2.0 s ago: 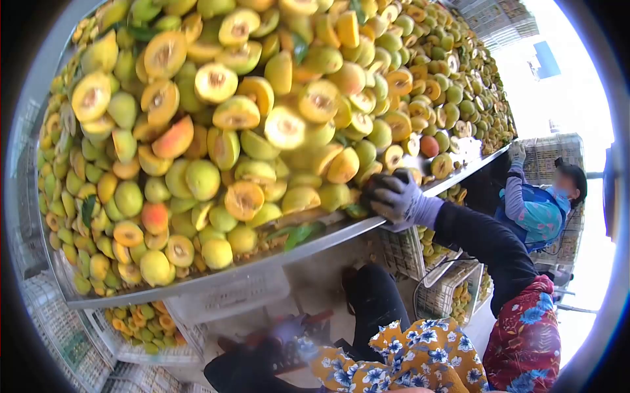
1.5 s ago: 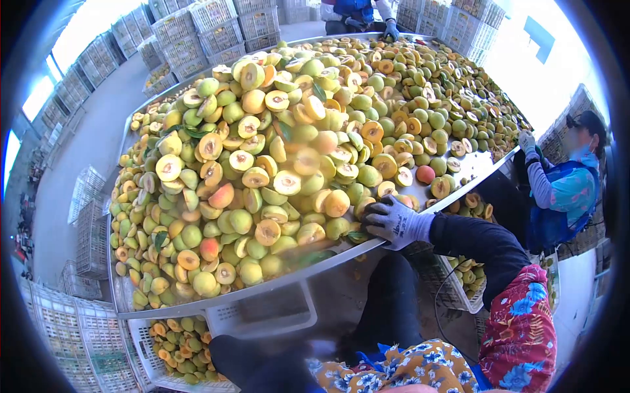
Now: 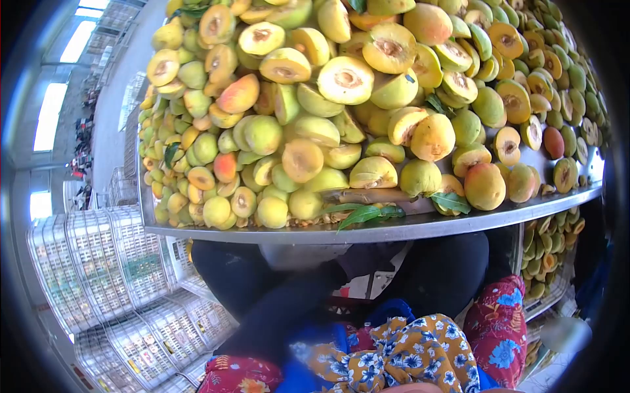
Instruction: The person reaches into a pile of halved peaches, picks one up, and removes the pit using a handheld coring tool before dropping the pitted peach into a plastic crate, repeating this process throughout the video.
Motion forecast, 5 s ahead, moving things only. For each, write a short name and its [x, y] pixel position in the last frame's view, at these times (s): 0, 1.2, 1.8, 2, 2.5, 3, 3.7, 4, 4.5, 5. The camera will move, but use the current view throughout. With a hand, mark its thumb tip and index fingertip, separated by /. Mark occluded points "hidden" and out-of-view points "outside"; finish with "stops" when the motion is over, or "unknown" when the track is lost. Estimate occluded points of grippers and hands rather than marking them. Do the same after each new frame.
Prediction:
wooden-handled coring tool: [379, 199] [375, 204] hidden hidden hidden [391, 231] [326, 294] [326, 290] [325, 288] [323, 296]
red-blushed peach half: [225, 167] [225, 167] [203, 182] [195, 188] [351, 243] [318, 276] [281, 299] [287, 298] [295, 298] [315, 289]
left hand: [384, 246]/[403, 236] [219, 294]/[213, 284] [238, 174]/[218, 145] [200, 200]/[183, 175] [348, 245]/[346, 238] [312, 280]/[321, 265] [248, 281]/[291, 281] [256, 288]/[287, 274] [277, 287]/[303, 281] [297, 277]/[310, 273]
right hand: [450, 224]/[451, 212] [320, 275]/[326, 259] [357, 214]/[363, 209] [359, 209]/[358, 203] [365, 226]/[361, 210] [345, 300]/[337, 286] [309, 333]/[324, 324] [308, 328]/[321, 320] [305, 319]/[313, 311] [301, 324]/[303, 326]

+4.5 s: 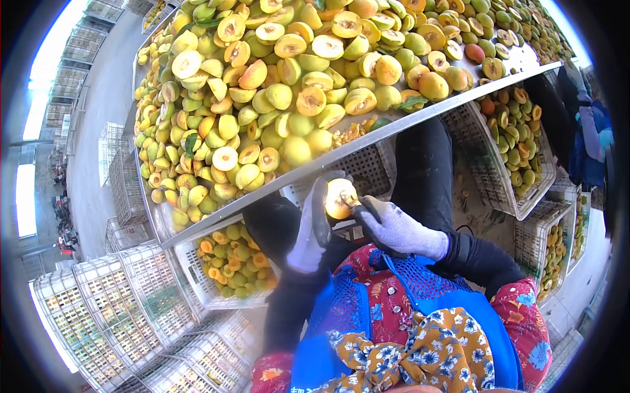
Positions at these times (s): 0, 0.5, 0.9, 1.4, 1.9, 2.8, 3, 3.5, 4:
wooden-handled coring tool: [356, 206] [359, 213] [374, 222] [376, 221] [375, 224] [356, 213] [344, 204] [353, 212] [356, 217]
red-blushed peach half: [341, 198] [351, 197] [352, 199] [358, 200] [365, 202] hidden hidden hidden hidden
yellow-green peach half: [249, 177] [249, 177] [249, 177] [249, 177] [249, 177] [247, 166] [273, 184] [336, 207] [350, 205]
left hand: [326, 186]/[342, 179] [335, 186]/[342, 184] [339, 187]/[346, 185] [343, 186]/[355, 187] [347, 190]/[367, 189] [257, 166]/[239, 157] [243, 173]/[272, 166] [315, 191]/[332, 192] [332, 189]/[344, 192]
right hand: [356, 211]/[358, 210] [355, 217]/[355, 231] [365, 205]/[364, 231] [369, 206]/[367, 228] [369, 209]/[371, 229] [349, 210]/[350, 220] [349, 218]/[353, 206] [354, 231]/[364, 212] [357, 217]/[359, 237]

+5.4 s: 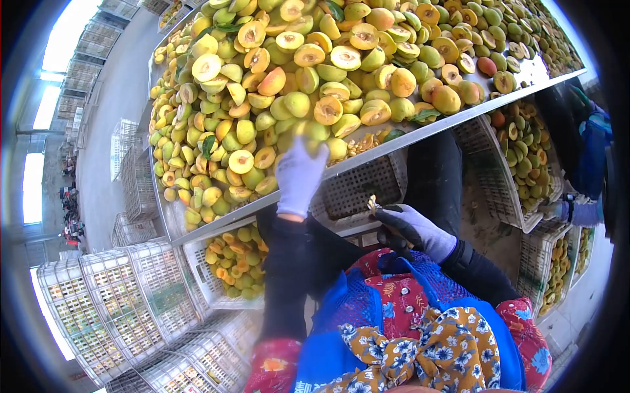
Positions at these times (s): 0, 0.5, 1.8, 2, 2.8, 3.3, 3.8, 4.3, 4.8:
wooden-handled coring tool: [380, 213] [364, 212] [375, 233] [373, 234] [385, 245] [377, 223] [367, 210] [366, 221] [387, 242]
yellow-green peach half: [312, 147] [348, 208] [362, 222] [361, 221] [368, 225] hidden hidden hidden hidden
yellow peach half: [265, 157] [265, 157] [265, 157] [265, 157] [265, 157] [265, 157] [301, 177] [355, 210] [374, 223]
left hand: [324, 145]/[305, 137] [325, 188]/[349, 186] [358, 204]/[356, 204] [357, 207]/[349, 196] [351, 200]/[375, 215] [249, 204]/[231, 203] [307, 172]/[295, 162] [337, 197]/[352, 195] [361, 211]/[376, 208]
right hand: [378, 210]/[370, 216] [366, 229]/[376, 216] [372, 249]/[377, 242] [372, 251]/[382, 234] [379, 232]/[378, 248] [375, 210]/[366, 226] [367, 223]/[369, 215] [364, 234]/[371, 229] [386, 225]/[382, 246]

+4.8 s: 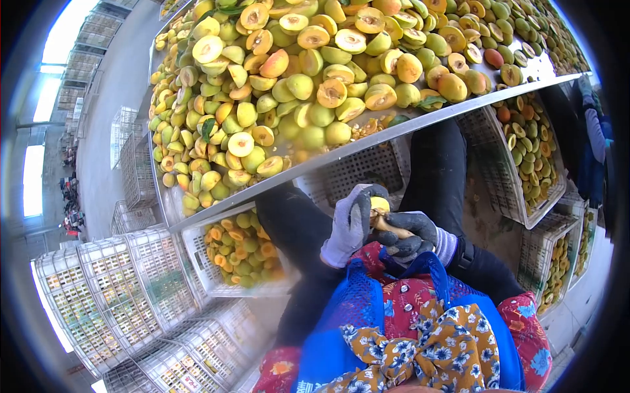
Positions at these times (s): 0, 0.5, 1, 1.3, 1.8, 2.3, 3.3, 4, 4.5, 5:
wooden-handled coring tool: [391, 229] [380, 214] [386, 211] [370, 197] [363, 210] [366, 211] [372, 213] [338, 203] [349, 205] [345, 206]
yellow peach half: [378, 207] [285, 212] hidden hidden hidden hidden hidden hidden hidden hidden
yellow peach half: [271, 166] [271, 166] [275, 154] [324, 177] [354, 199] [359, 197] hidden hidden hidden hidden
pale-faced peach half: [241, 143] [241, 143] [241, 143] [241, 143] [241, 143] [241, 143] [232, 136] [329, 193] [338, 192] [342, 193]
left hand: [364, 195]/[380, 193] [269, 206]/[278, 200] [287, 153]/[267, 149] [308, 171]/[319, 160] [337, 189]/[348, 184] [359, 195]/[359, 190] [257, 142]/[238, 130] [306, 184]/[322, 178] [318, 191]/[326, 180] [319, 188]/[331, 178]
right hand: [390, 211]/[386, 233] [382, 202]/[374, 226] [381, 195]/[368, 206] [370, 211]/[373, 198] [364, 228]/[372, 221] [380, 209]/[374, 229] [363, 195]/[363, 216] [339, 219]/[353, 207] [354, 228]/[354, 217] [348, 215]/[349, 230]

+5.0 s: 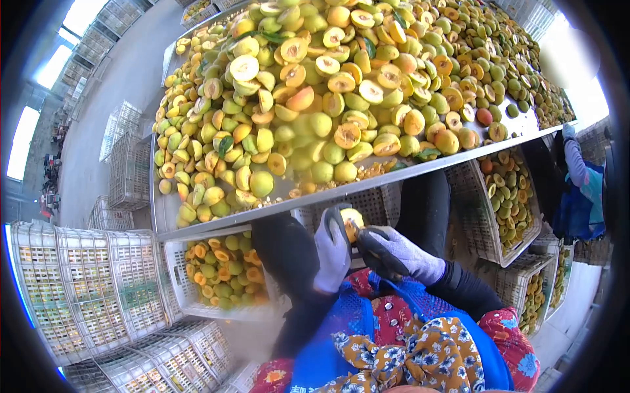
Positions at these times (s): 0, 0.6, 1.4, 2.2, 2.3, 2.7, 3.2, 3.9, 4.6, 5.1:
wooden-handled coring tool: [359, 232] [364, 238] [376, 271] [383, 267] [391, 251] [387, 246] [394, 233] [376, 257] stops
pale-faced peach half: [350, 223] [356, 226] [374, 260] [364, 244] [343, 244] hidden hidden hidden hidden hidden
large pale-faced peach half: [244, 68] [244, 68] [244, 68] [244, 68] [244, 68] [244, 68] [322, 159] [364, 245] stops
left hand: [333, 216]/[343, 209] [343, 222]/[352, 214] [360, 250]/[373, 247] [348, 238]/[349, 229] [326, 235]/[329, 229] [295, 142]/[273, 134] [335, 174]/[317, 149] [368, 249]/[354, 230] [352, 246]/[356, 233] [357, 252]/[357, 234]
right hand: [362, 239]/[360, 253] [362, 246]/[365, 249] [374, 278]/[376, 285] [384, 250]/[383, 270] [391, 235]/[386, 255] [383, 232]/[379, 249] [393, 237]/[388, 246] [377, 268]/[384, 263] [373, 266]/[373, 269] [376, 261]/[370, 276]

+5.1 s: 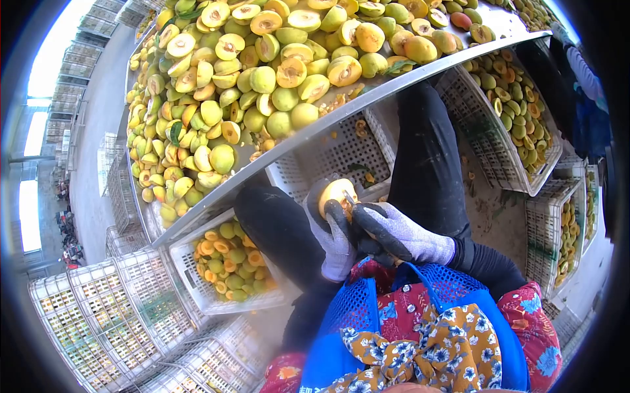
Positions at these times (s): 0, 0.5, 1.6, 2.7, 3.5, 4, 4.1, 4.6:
wooden-handled coring tool: [354, 206] [354, 208] [381, 217] [361, 195] [355, 191] [373, 198] [370, 179] [351, 200]
large pale-faced peach half: [338, 198] [339, 196] [367, 193] [334, 193] [326, 177] [326, 174] [324, 175] [341, 178]
left hand: [325, 206]/[327, 184] [324, 204]/[327, 183] [359, 183]/[362, 182] [342, 193]/[326, 180] [340, 180]/[309, 162] [302, 176]/[315, 163] [297, 176]/[314, 162] [306, 175]/[337, 164]
right hand: [355, 214]/[356, 236] [354, 217]/[355, 234] [374, 199]/[378, 220] [367, 209]/[376, 196] [359, 199]/[362, 196] [369, 186]/[365, 204] [371, 187]/[375, 191] [353, 209]/[357, 210]

